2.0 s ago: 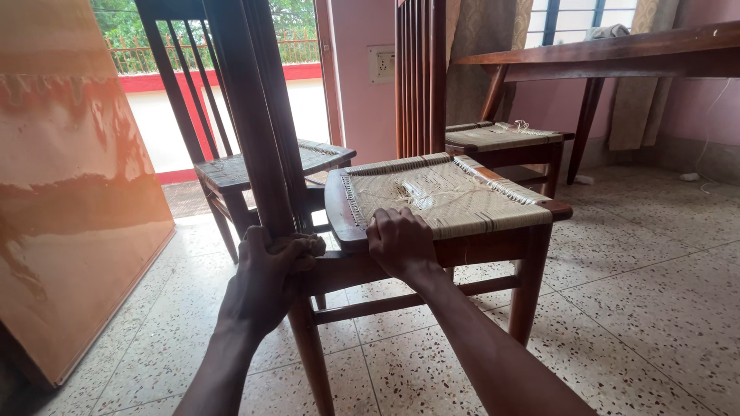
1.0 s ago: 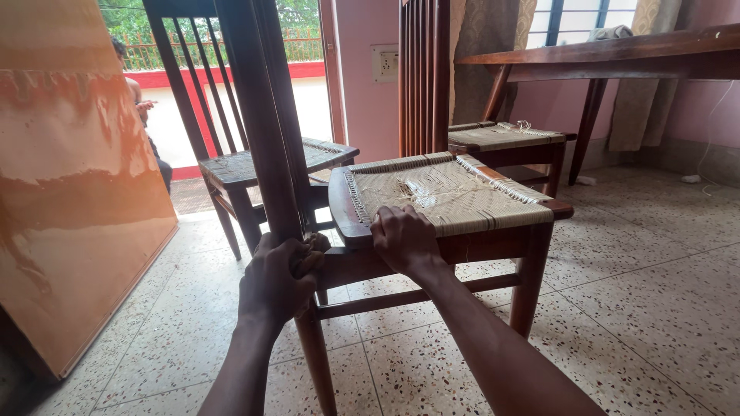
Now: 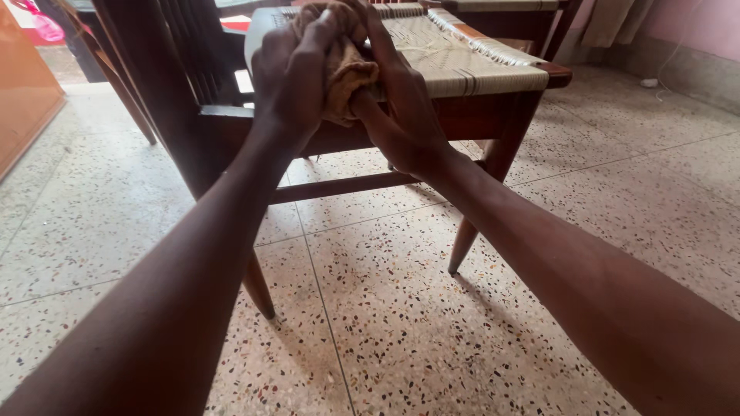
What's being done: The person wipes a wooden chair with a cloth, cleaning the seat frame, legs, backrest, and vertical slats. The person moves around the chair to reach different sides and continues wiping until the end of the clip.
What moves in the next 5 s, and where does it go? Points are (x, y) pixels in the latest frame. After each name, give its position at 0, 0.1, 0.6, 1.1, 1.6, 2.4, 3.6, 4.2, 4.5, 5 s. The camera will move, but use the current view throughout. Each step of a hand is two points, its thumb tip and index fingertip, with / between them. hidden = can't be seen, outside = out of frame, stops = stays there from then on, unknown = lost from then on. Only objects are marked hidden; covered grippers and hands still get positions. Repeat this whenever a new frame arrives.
brown cloth: (342, 67) (345, 72) (396, 41) (358, 46) (383, 32) (314, 69) (417, 64) (418, 58) (361, 67) (324, 141)
left hand: (322, 19)/(338, 51) (318, 12)/(336, 50) (320, 1)/(309, 41) (314, 69)/(283, 55) (307, 63)/(267, 50) (301, 73)/(272, 62) (295, 72)/(257, 66) (297, 70)/(255, 58) (299, 69)/(257, 59) (301, 92)/(262, 78)
right hand: (357, 97)/(362, 5) (363, 95)/(368, 0) (382, 40)/(398, 4) (346, 73)/(358, 60) (375, 42)/(388, 23) (319, 93)/(330, 79) (405, 71)/(421, 47) (402, 65)/(421, 41) (351, 89)/(371, 50) (334, 163)/(328, 128)

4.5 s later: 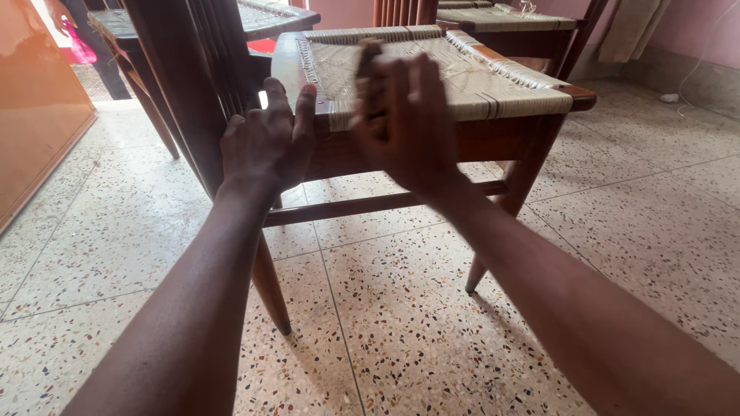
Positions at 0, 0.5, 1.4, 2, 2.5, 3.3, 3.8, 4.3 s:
brown cloth: (372, 88) (334, 160) (365, 149) (329, 152) (373, 147) (398, 149) (413, 145) (358, 151)
left hand: (310, 89)/(270, 78) (313, 112)/(274, 98) (309, 165)/(281, 132) (320, 169)/(297, 154) (333, 172)/(299, 182) (336, 164)/(302, 178) (341, 157)/(311, 175) (340, 160)/(314, 176)
right hand: (362, 108)/(383, 71) (344, 182)/(339, 147) (363, 166)/(370, 141) (338, 170)/(331, 148) (390, 150)/(374, 140) (401, 163)/(401, 142) (413, 153)/(418, 139) (374, 155)/(355, 140)

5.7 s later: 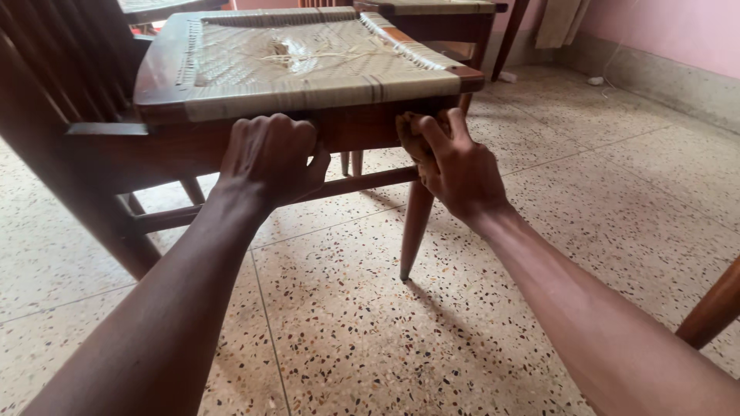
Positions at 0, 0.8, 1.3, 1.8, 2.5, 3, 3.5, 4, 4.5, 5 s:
brown cloth: (415, 139) (434, 136) (474, 125) (459, 116) (434, 135) (426, 128) (429, 130) (433, 140) (439, 129) (434, 132)
left hand: (309, 140)/(292, 168) (329, 137)/(310, 166) (330, 136)/(315, 164) (362, 127)/(339, 84) (360, 125)/(341, 91) (361, 131)/(331, 101) (367, 147)/(330, 106) (365, 144)/(328, 105) (365, 145)/(333, 106) (366, 145)/(331, 111)
right hand: (420, 147)/(423, 133) (434, 149)/(448, 120) (476, 106)/(486, 100) (477, 104)/(481, 92) (455, 115)/(428, 123) (435, 118)/(456, 87) (431, 120)/(461, 103) (431, 138)/(432, 140) (421, 133)/(437, 105) (427, 126)/(442, 114)

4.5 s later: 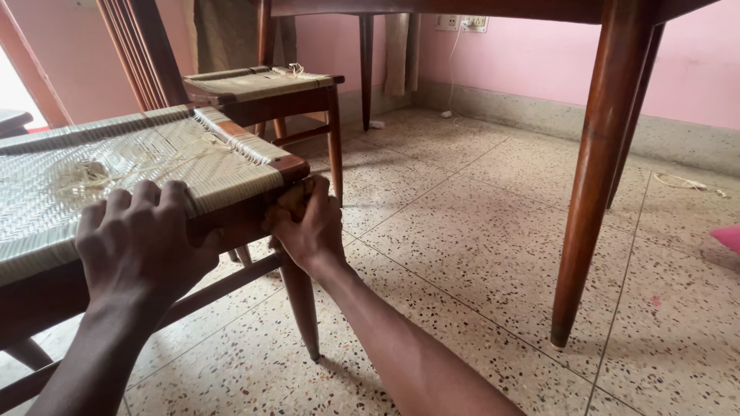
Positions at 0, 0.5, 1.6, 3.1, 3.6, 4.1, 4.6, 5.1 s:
brown cloth: (291, 202) (288, 205) (292, 206) (287, 201) (287, 219) (232, 232) (183, 252) (174, 257)
left hand: (218, 236)/(171, 207) (220, 236)/(170, 213) (214, 223)/(166, 212) (209, 263)/(204, 196) (149, 320)/(174, 284) (94, 305)/(86, 278) (30, 322)/(2, 358) outside
right hand: (275, 210)/(284, 181) (280, 201)/(291, 187) (285, 209)/(290, 205) (273, 206)/(305, 192) (274, 216)/(294, 219) (233, 214)/(255, 213) (174, 253)/(207, 227) (150, 270)/(181, 240)

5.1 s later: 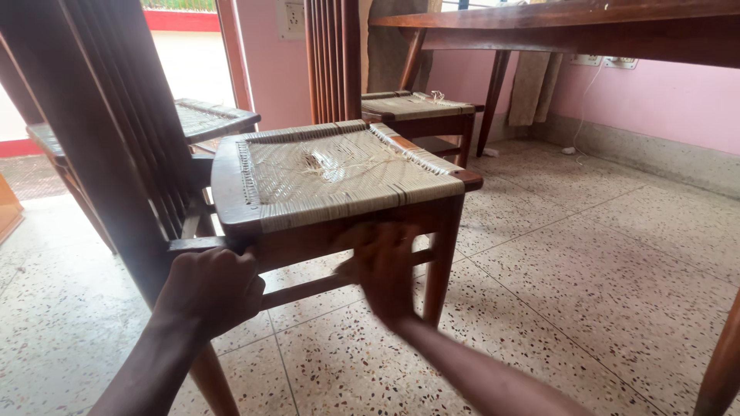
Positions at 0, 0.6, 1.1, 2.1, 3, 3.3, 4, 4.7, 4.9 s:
brown cloth: (361, 246) (351, 249) (307, 264) (295, 294) (445, 253) (447, 225) (449, 222) (457, 220) (459, 251)
left hand: (251, 272)/(237, 288) (247, 270)/(228, 285) (252, 262)/(232, 285) (252, 319)/(247, 309) (377, 287)/(371, 264) (418, 264)/(394, 271) (423, 258)/(399, 285) (413, 256)/(394, 275) (412, 256)/(397, 282)
right hand: (343, 252)/(368, 233) (347, 248)/(370, 219) (286, 279)/(313, 247) (300, 300)/(291, 308) (443, 249)/(458, 236) (449, 226)/(463, 222) (460, 216)/(483, 199) (456, 233)/(485, 206) (448, 257)/(474, 234)

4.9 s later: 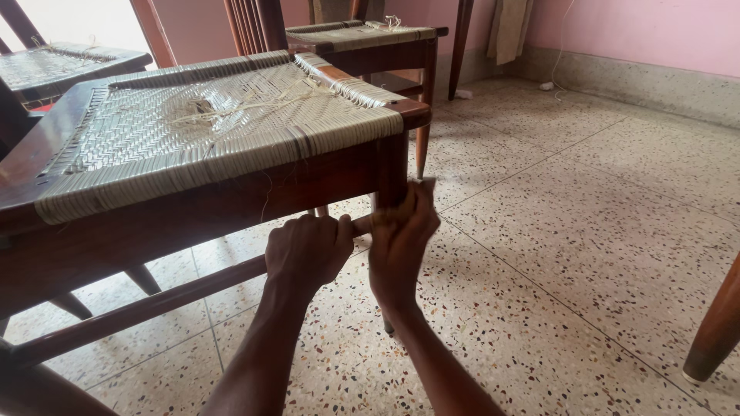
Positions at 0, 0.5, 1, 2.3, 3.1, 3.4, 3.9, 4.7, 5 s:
brown cloth: (400, 208) (390, 279) (405, 174) (390, 251) (314, 307) (133, 266) outside (294, 124) (418, 15)
wooden chair with woven seat: (153, 159) (153, 159) (153, 159) (153, 159) (153, 159) (153, 159) (132, 169) (224, 154) (261, 117)
left hand: (343, 221)/(330, 254) (346, 219)/(331, 249) (346, 220)/(327, 255) (343, 219)/(328, 254) (328, 229)/(321, 264) (139, 181)/(185, 255) outside (46, 159)/(130, 158) (79, 35)/(80, 119)
right hand: (386, 217)/(418, 185) (386, 272)/(394, 254) (383, 182)/(424, 153) (374, 246)/(401, 222) (301, 295)/(310, 291) (126, 264)/(124, 251) outside (318, 128)/(302, 104) (453, 1)/outside

